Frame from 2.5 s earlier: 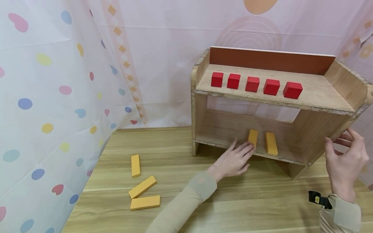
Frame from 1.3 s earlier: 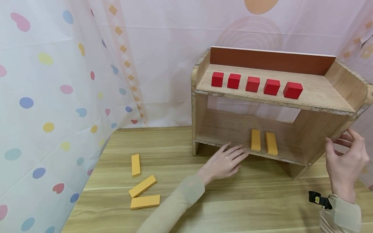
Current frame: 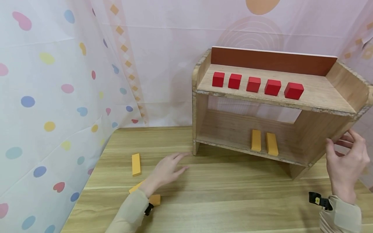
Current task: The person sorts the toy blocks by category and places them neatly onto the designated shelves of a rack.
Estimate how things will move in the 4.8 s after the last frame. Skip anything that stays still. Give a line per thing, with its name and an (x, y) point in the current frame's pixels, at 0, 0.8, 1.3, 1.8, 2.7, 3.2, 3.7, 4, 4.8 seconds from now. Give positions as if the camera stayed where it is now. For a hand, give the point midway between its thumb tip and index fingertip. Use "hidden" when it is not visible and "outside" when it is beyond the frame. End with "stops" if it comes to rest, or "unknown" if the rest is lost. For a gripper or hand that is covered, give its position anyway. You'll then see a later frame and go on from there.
yellow rectangular block: (138, 187) (138, 187) (144, 186) (146, 184) (157, 173) (178, 160) (202, 149) (215, 146) (229, 143)
left hand: (182, 160) (151, 170) (141, 183) (143, 182) (151, 172) (171, 161) (193, 149) (205, 146) (218, 145)

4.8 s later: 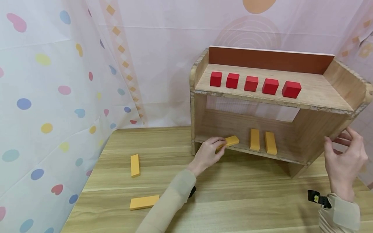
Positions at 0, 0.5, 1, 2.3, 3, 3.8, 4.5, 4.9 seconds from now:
yellow rectangular block: (227, 142) (231, 140) (233, 138) (241, 137) stops
left hand: (217, 145) (222, 148) (223, 150) (231, 151) (218, 155) (185, 160) (155, 184) (141, 198)

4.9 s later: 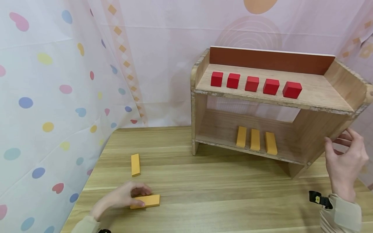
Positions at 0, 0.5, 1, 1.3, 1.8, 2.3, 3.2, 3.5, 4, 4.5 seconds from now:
yellow rectangular block: (146, 201) (147, 202) (153, 198) (160, 193) (180, 179) (201, 164) (219, 145) (219, 143) stops
left hand: (142, 197) (140, 202) (147, 197) (153, 191) (172, 178) (192, 164) (209, 145) (209, 144) (211, 144) (208, 147)

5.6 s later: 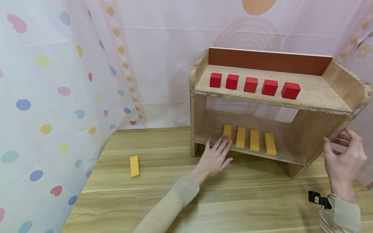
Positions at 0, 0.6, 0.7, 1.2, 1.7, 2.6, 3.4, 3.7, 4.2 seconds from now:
yellow rectangular block: (135, 166) (135, 166) (135, 166) (135, 166) (135, 166) (135, 165) (153, 163) (161, 159) (183, 153)
left hand: (222, 149) (208, 151) (201, 151) (164, 150) (140, 153) (129, 165) (144, 162) (153, 158) (174, 154)

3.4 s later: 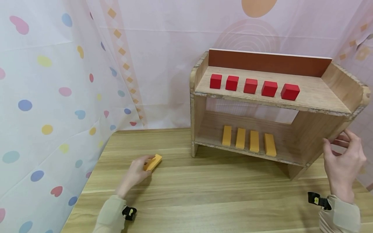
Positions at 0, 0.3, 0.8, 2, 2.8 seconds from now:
yellow rectangular block: (153, 164) (162, 159) (183, 154) (212, 138) (212, 136)
left hand: (144, 163) (153, 159) (174, 155) (204, 143) (206, 149)

